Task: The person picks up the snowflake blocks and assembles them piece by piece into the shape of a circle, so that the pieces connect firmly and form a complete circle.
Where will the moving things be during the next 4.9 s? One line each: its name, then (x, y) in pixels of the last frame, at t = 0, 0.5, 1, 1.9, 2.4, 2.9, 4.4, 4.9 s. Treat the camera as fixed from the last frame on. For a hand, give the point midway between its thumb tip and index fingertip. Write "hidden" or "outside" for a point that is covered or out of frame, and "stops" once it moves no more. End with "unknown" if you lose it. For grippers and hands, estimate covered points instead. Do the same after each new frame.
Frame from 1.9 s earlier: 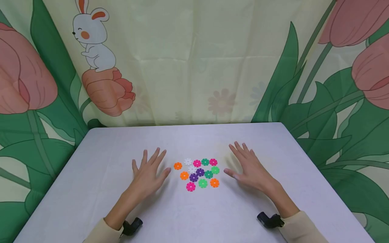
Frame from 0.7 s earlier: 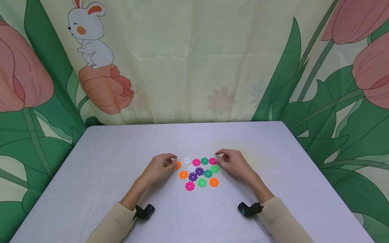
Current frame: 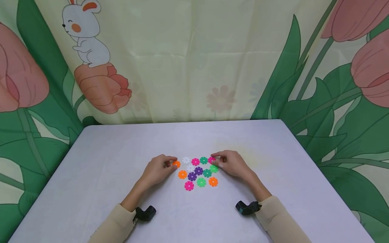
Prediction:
orange snowflake block: (176, 164) (176, 164) (175, 164) (174, 164) (176, 159) (182, 158) (191, 168) (191, 168)
pink snowflake block: (212, 160) (212, 160) (214, 162) (220, 161) (220, 158) (208, 161) (199, 170) (199, 170)
left hand: (179, 165) (179, 165) (178, 165) (175, 167) (176, 163) (183, 162) (191, 171) (192, 171)
right hand: (214, 160) (214, 160) (216, 162) (224, 163) (223, 161) (213, 164) (202, 173) (201, 174)

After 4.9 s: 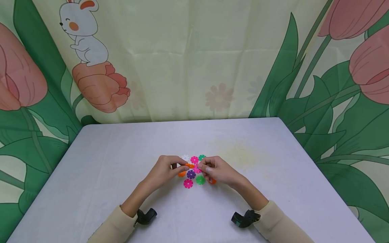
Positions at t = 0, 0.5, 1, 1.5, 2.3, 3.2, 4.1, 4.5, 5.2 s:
orange snowflake block: (190, 166) (190, 167) (190, 167) (190, 167) (189, 162) stops
right hand: (200, 171) (201, 173) (200, 173) (200, 172) (199, 170) (214, 163) (215, 168) (219, 168) (219, 167)

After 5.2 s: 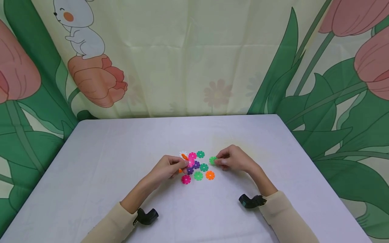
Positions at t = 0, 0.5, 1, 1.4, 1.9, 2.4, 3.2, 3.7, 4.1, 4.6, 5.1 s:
light green snowflake block: (213, 161) (203, 162) (200, 163) (199, 163) (198, 162) (198, 162) stops
right hand: (217, 165) (207, 165) (204, 167) (203, 167) (202, 166) (201, 167) (201, 168) (200, 169) (200, 167) (204, 168) (213, 179)

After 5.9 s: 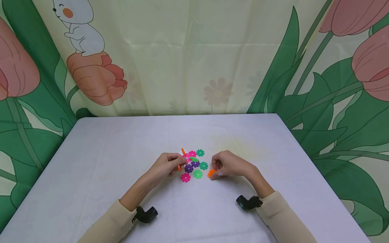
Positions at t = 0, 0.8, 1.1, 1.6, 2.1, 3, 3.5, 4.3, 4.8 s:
orange snowflake block: (212, 174) (213, 171) (210, 167) (203, 163) (203, 163) (201, 164) stops
right hand: (215, 176) (217, 177) (215, 174) (209, 168) (207, 167) (206, 169) stops

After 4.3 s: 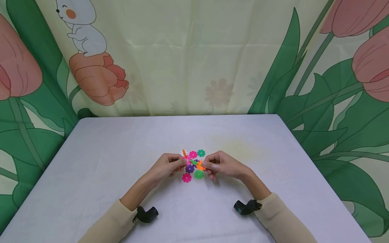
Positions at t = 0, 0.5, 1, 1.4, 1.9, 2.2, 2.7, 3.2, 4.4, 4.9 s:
orange snowflake block: (185, 153) (185, 153) (183, 150) (181, 147) (184, 145) stops
pink snowflake block: (188, 161) (187, 160) (186, 157) (184, 155) (184, 152) stops
light green snowflake block: (194, 163) (194, 161) (192, 158) (190, 157) (189, 156) stops
orange snowflake block: (201, 166) (201, 165) (199, 161) (196, 161) (195, 161) stops
left hand: (188, 166) (188, 165) (193, 166) (196, 168) (194, 167) (192, 166) stops

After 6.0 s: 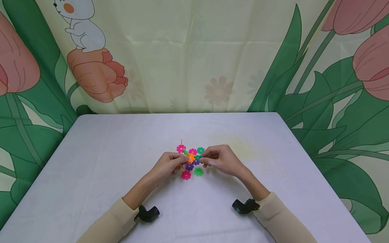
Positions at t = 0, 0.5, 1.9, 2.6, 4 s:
light green snowflake block: (198, 171) (198, 171) (198, 171) (199, 172) (201, 161)
right hand: (202, 162) (201, 162) (200, 173) (201, 175) (205, 165)

